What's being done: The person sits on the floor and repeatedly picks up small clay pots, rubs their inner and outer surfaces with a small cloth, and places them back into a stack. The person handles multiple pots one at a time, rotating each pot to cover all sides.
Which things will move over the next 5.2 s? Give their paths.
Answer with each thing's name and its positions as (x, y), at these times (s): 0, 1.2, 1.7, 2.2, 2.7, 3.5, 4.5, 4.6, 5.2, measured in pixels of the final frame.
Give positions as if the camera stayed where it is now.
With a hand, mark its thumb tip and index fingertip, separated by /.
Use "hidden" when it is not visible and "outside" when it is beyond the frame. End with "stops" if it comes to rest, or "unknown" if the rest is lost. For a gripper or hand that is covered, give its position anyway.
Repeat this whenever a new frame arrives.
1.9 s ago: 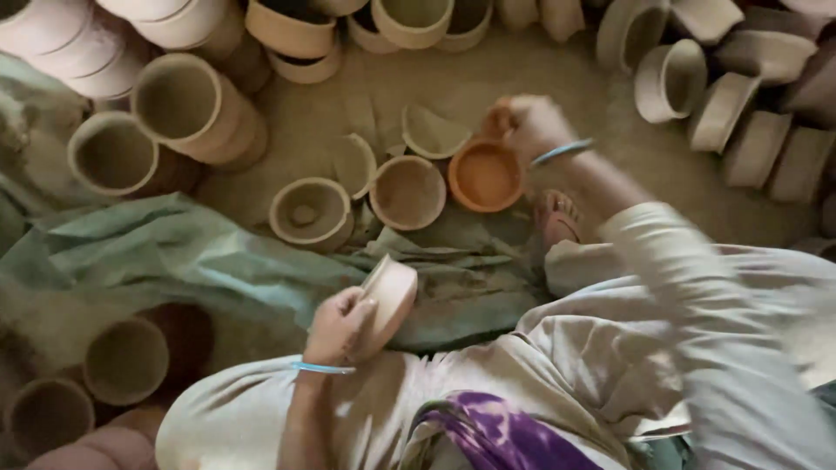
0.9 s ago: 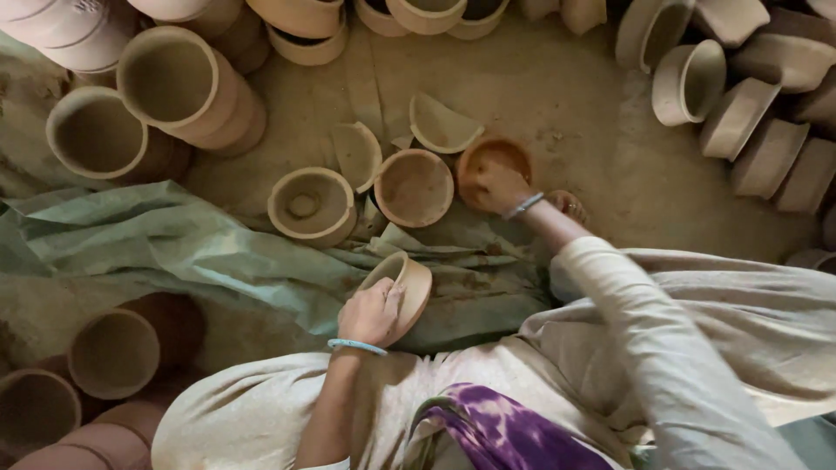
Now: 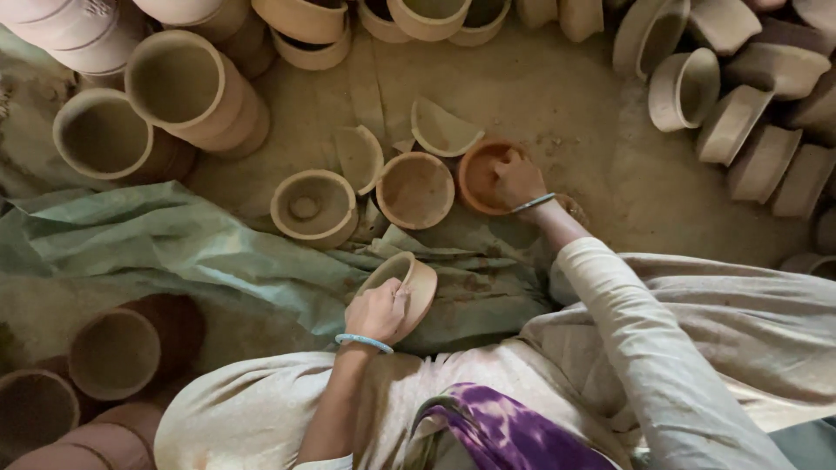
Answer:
shallow clay pot: (401, 294) (367, 223) (358, 233) (363, 241) (367, 245) (380, 249) (328, 222) (330, 224) (338, 251)
small orange-stained cloth: (494, 172) (406, 249) (373, 250) (367, 247) (377, 234) (370, 237) (398, 225) (368, 290) (366, 213)
left hand: (404, 287)/(398, 293) (303, 250)/(322, 226) (290, 263)/(317, 233) (297, 268)/(319, 235) (303, 271)/(324, 238) (322, 259)/(339, 239) (270, 275)/(281, 239) stops
right hand: (495, 180)/(492, 167) (412, 256)/(401, 235) (379, 267)/(371, 252) (368, 244)/(365, 223) (387, 247)/(373, 230) (382, 257)/(353, 245) (395, 249)/(382, 226) (384, 300)/(356, 287) (395, 226)/(366, 217)

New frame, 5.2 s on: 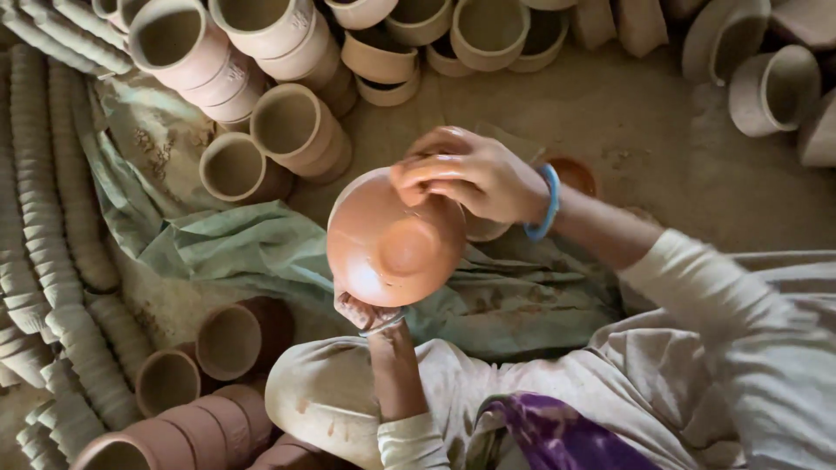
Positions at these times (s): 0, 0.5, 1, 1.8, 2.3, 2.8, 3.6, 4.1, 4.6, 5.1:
shallow clay pot: (396, 238) (397, 216) (394, 211) (411, 231) (442, 241) (446, 244) (456, 236) (457, 236) (454, 235) (449, 229)
small orange-stained cloth: (410, 181) (387, 258) (421, 251) (420, 241) (441, 190) (459, 259) (454, 197) (450, 198) (449, 198) (450, 205)
left hand: (339, 252)/(350, 224) (343, 259)/(371, 229) (340, 253)/(355, 225) (348, 250)/(390, 212) (377, 243)/(435, 220) (374, 242)/(440, 211) (391, 251)/(446, 242) (390, 259)/(453, 247) (387, 256)/(448, 241) (391, 250)/(451, 234)
right hand: (433, 192)/(410, 183) (409, 278)/(371, 274) (428, 257)/(414, 244) (428, 248)/(422, 226) (448, 207)/(451, 196) (466, 260)/(450, 245) (464, 224)/(449, 216) (463, 219)/(446, 216) (464, 223)/(447, 217) (469, 228)/(443, 223)

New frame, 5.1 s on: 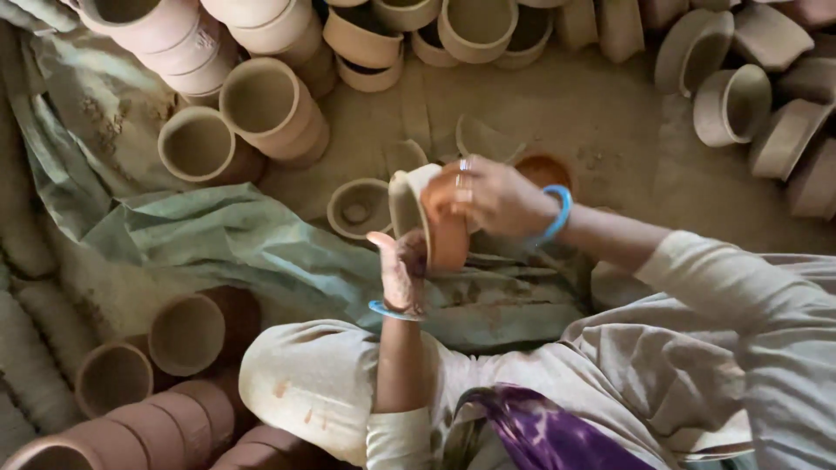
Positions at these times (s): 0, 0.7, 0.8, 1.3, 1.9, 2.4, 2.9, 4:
shallow clay pot: (431, 219) (437, 238) (439, 240) (430, 235) (431, 234) (432, 230) (434, 239) (439, 244)
small orange-stained cloth: (440, 192) (440, 275) (447, 233) (448, 220) (435, 191) (438, 204) (444, 221) (444, 249)
right hand: (458, 217)/(433, 210) (467, 284)/(440, 278) (465, 256)/(441, 253) (469, 240)/(443, 238) (448, 213)/(427, 206) (459, 229)/(431, 219) (471, 229)/(439, 219) (469, 261)/(442, 259)

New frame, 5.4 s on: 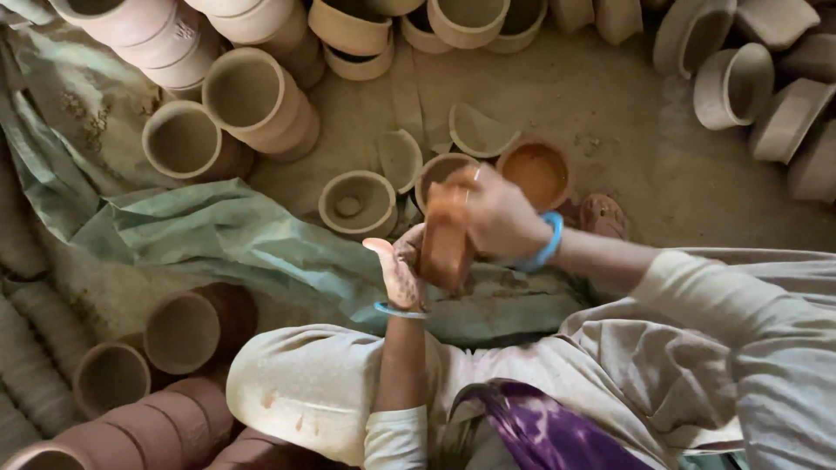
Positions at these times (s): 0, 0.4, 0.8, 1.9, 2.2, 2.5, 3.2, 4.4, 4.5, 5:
shallow clay pot: (447, 240) (448, 233) (446, 221) (443, 170) (455, 182) stops
small orange-stained cloth: (445, 201) (458, 173) (489, 158) (523, 135) (496, 141) (459, 143) (479, 140) (417, 176) (424, 151) (460, 196)
left hand: (370, 245)/(428, 230) (365, 252)/(424, 231) (360, 231)/(428, 214) (462, 186)/(463, 180) (474, 221)/(479, 206) (420, 188)/(427, 160) (310, 201)/(316, 169) (300, 203)/(303, 166) (299, 200)/(303, 166) (308, 193)/(313, 159)
right hand: (458, 226)/(435, 213) (458, 186)/(446, 175) (488, 176)/(479, 160) (530, 141)/(526, 120) (505, 147)/(501, 125) (460, 151)/(455, 135) (491, 163)/(468, 152) (424, 187)/(418, 168) (424, 159)/(425, 142) (470, 210)/(448, 208)

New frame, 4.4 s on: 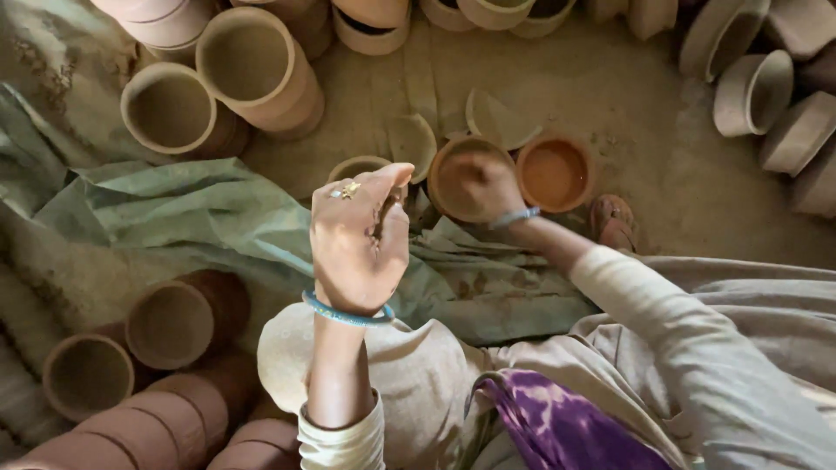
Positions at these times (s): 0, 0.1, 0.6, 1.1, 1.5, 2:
small orange-stained cloth: (460, 172) (467, 145) (501, 196) (454, 202) (457, 143) (479, 224)
left hand: (393, 209)/(405, 168) (391, 206)/(402, 167) (395, 196)/(408, 158) (402, 198)/(415, 162) (404, 201)/(416, 165) (410, 201)/(423, 168)
right hand: (466, 184)/(460, 164) (467, 154)/(469, 135) (511, 211)/(486, 208) (480, 219)/(452, 211) (462, 165)/(449, 156) (476, 229)/(472, 210)

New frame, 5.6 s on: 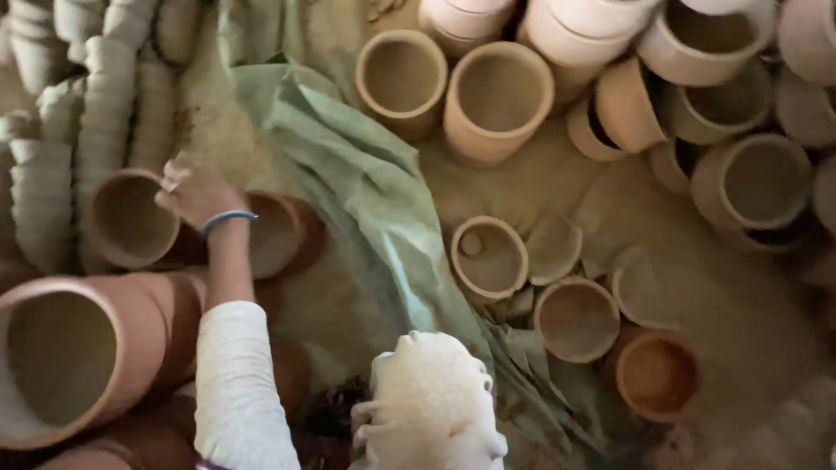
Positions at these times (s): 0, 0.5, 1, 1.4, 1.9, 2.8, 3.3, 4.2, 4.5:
shallow clay pot: (136, 219) (168, 296) stops
small orange-stained cloth: hidden hidden outside (760, 405) (675, 382) (720, 421) (726, 456) outside outside
shallow clay pot: (500, 93) (506, 137) (580, 267) (572, 435) (553, 436) (610, 374) (601, 364) (593, 355) (601, 362)
left hand: (200, 166)/(186, 161) (502, 174)/(497, 177) (622, 235)/(587, 253) (578, 435)/(563, 420) (590, 467)/(559, 454) (556, 354)/(589, 345) (550, 354)/(580, 340) (539, 349)/(576, 332) (545, 357)/(581, 338)

